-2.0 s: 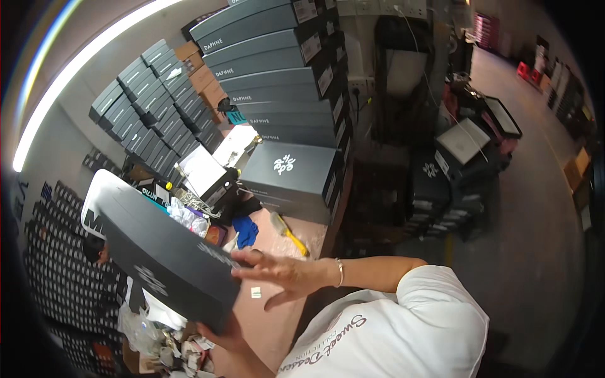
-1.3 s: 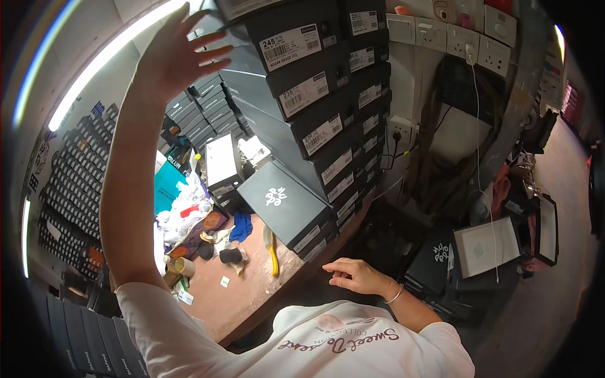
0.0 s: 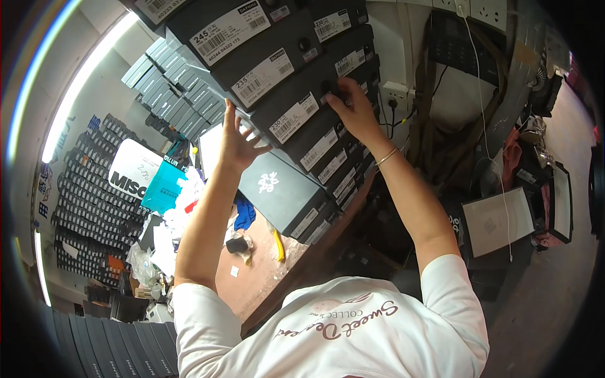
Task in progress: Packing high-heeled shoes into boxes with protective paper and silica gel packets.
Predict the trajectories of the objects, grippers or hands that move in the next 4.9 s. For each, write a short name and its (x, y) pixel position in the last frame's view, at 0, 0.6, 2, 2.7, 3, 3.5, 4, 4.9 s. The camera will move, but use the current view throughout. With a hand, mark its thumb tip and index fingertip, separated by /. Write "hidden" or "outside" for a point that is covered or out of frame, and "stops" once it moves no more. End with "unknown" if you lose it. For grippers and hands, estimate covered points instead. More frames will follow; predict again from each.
dark grey Daphne shoebox: (163, 11) outside (153, 2) outside (143, 8) (225, 22) (224, 20) hidden
stack of dark grey shoeboxes: (265, 76) (260, 76) (235, 80) (237, 88) (241, 90) (284, 111) (271, 77) (271, 77)
dark grey Daphne shoebox: (320, 149) (320, 149) (306, 157) (308, 157) (385, 203) (368, 262) (247, 209) (268, 177)
left hand: (226, 104)/(245, 112) (224, 97)/(248, 107) (204, 113)/(235, 115) (199, 112)/(228, 102) (201, 122)/(229, 114) (243, 135)/(256, 135) (190, 214)/(206, 199) (297, 207)/(269, 172)
right hand: (330, 96)/(338, 81) (340, 124)/(339, 103) (334, 150)/(331, 115) (340, 150)/(338, 127) (462, 218)/(460, 196) (429, 265)/(419, 246) (315, 222)/(314, 202) (354, 128)/(361, 112)

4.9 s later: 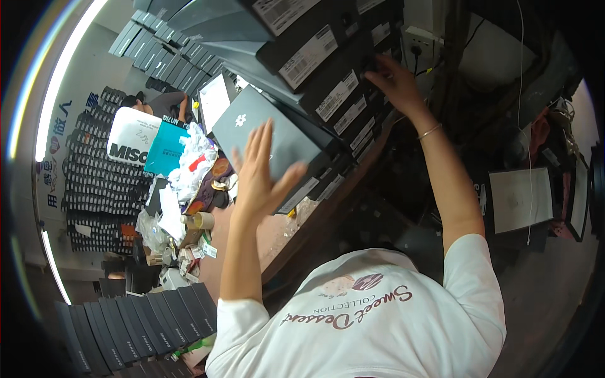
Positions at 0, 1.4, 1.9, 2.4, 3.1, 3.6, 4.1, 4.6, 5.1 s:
grey shoebox base with white interior: hidden hidden hidden (202, 322) (192, 266) stops
grey shoebox lid: hidden hidden hidden (181, 295) (205, 266) (209, 307) stops
black high-heeled shoe: hidden hidden hidden hidden hidden hidden (185, 256) (190, 258) (210, 226)
white protective shoe wrapper: hidden hidden hidden hidden hidden (240, 250) (204, 250) (217, 273) (213, 280)
left hand: (303, 167)/(267, 128) (253, 341)/(247, 339) (227, 332)/(219, 329) (181, 322)/(177, 301) (212, 289)/(216, 282) (244, 282)/(241, 276) (210, 265)/(221, 258) (210, 279)/(214, 272) (201, 294)/(202, 291)

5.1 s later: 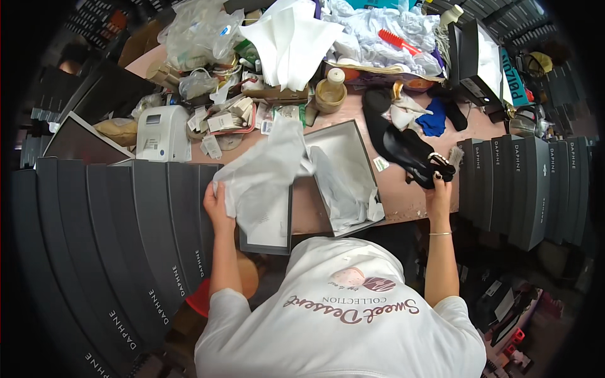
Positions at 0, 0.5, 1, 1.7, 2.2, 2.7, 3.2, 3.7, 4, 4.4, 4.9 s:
black high-heeled shoe: (405, 144) (391, 147) stops
black high-heeled shoe: hidden hidden (350, 161) (318, 152) (339, 175) (332, 180) (375, 198) (418, 217) (397, 231) (344, 174) (288, 192)
white protective shoe wrapper: (263, 175) (259, 203) stops
white protective shoe wrapper: (338, 189) (338, 181) (352, 164) (334, 146) (309, 174) (346, 184) (369, 170) (317, 171) (251, 185) (150, 156) (233, 154)
left hand: (227, 185)/(227, 178) (243, 195)/(226, 181) (360, 228)/(345, 190) (262, 148)/(278, 131) (243, 158)/(262, 140) (280, 190)/(289, 182) (299, 177)/(314, 169) (231, 169)/(242, 160) (139, 191)/(148, 171) (176, 206)/(148, 194) (257, 201)/(251, 192)
right hand: (428, 170)/(428, 159) (337, 205)/(341, 193) (361, 188)/(358, 181) (382, 184)/(397, 154) (362, 224)/(361, 210) (387, 204)/(381, 187) (416, 201)/(410, 180) (432, 204)/(436, 215) (428, 218)/(435, 228) (370, 198)/(369, 207) (319, 167)/(318, 154)

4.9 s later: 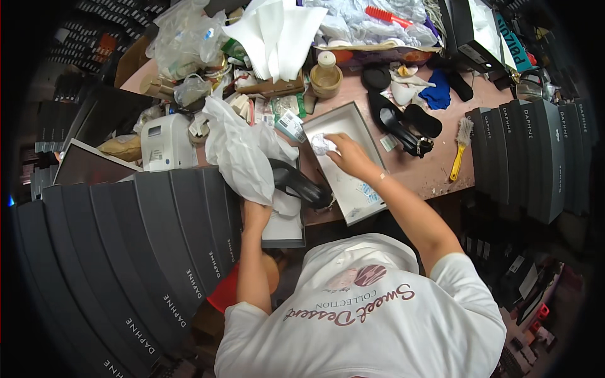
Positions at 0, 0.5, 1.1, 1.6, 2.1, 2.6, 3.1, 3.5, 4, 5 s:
grey shoebox base with white interior: (348, 165) (348, 165) (348, 165) (348, 165) (348, 165) (348, 165) (385, 202) (445, 236) (420, 245) (344, 170)
white silica gel packet: (322, 145) (312, 180) hidden hidden hidden (335, 194) (296, 156) (349, 145) (317, 141) (355, 170)
blue-printed silica gel packet: (370, 192) hidden hidden (343, 194) (330, 192) (331, 209) (310, 179) (359, 168) (328, 161) (362, 200)
left hand: (268, 195)/(262, 187) (315, 188)/(306, 170) (354, 212)/(349, 208) (337, 194)/(339, 193) (325, 192)/(329, 190) (329, 196)/(334, 189) (301, 166)/(302, 156) (352, 153)/(351, 146) (321, 148)/(321, 138) (339, 168)/(343, 153)
right hand: (326, 154)/(324, 141) (327, 184)/(326, 149) (360, 193)/(359, 187) (363, 193)/(360, 188) (361, 188)/(361, 182) (340, 221)/(340, 207) (424, 256)/(422, 244) (459, 282)/(457, 271) (461, 268)/(454, 258) (359, 189)/(362, 168)

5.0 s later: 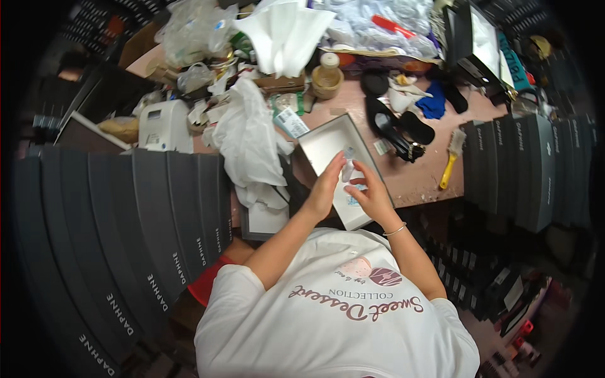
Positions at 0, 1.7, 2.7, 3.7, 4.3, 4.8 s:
white protective shoe wrapper: (267, 194) (267, 194) (271, 137) (263, 148) stops
white protective shoe wrapper: (249, 137) (327, 203) (334, 179) (397, 178) (292, 181) (295, 187)
left hand: (333, 165)/(337, 152) (275, 184)/(282, 186) (258, 164)/(296, 155) (280, 200)/(259, 171) (247, 183)/(265, 171) (226, 168)/(234, 160)
right hand: (351, 188)/(355, 168) (365, 196)/(360, 183) (390, 177)/(391, 157) (433, 160)/(428, 150) (339, 185)/(349, 140) (355, 194)/(354, 187)

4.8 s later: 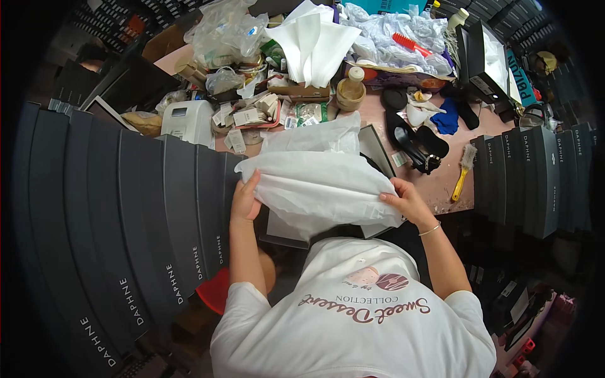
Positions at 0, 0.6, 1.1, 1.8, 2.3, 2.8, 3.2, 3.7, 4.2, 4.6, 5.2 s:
white protective shoe wrapper: (314, 138) (314, 138) (351, 171) (517, 276) (490, 299) (443, 261) (420, 234) (443, 234) (448, 235) (459, 242) hidden
white protective shoe wrapper: (320, 191) (297, 157) (309, 156) (463, 231) (458, 288) (422, 259) (405, 231) (430, 232) (431, 227) (432, 229) (425, 261)
white protective shoe wrapper: hidden hidden hidden hidden hidden hidden hidden hidden (427, 147) (448, 211) (445, 250)
left hand: (253, 169)/(260, 162) (319, 173)/(303, 145) (326, 198)/(323, 178) (435, 288)/(439, 233) (437, 293)/(447, 272) (413, 254)/(413, 252) (427, 197)/(429, 191) (439, 146)/(437, 142) (419, 152)/(416, 149) (433, 232)/(434, 229) (442, 244)/(443, 229)
right hand: (376, 199)/(375, 193) (350, 173)/(362, 156) (343, 179)/(336, 164) (452, 273)/(445, 254) (458, 287)/(456, 282) (427, 254)/(424, 251) (403, 244)/(403, 244) (427, 242)/(427, 240) (427, 242)/(426, 241) (435, 230)/(432, 228) (434, 257)/(435, 252)

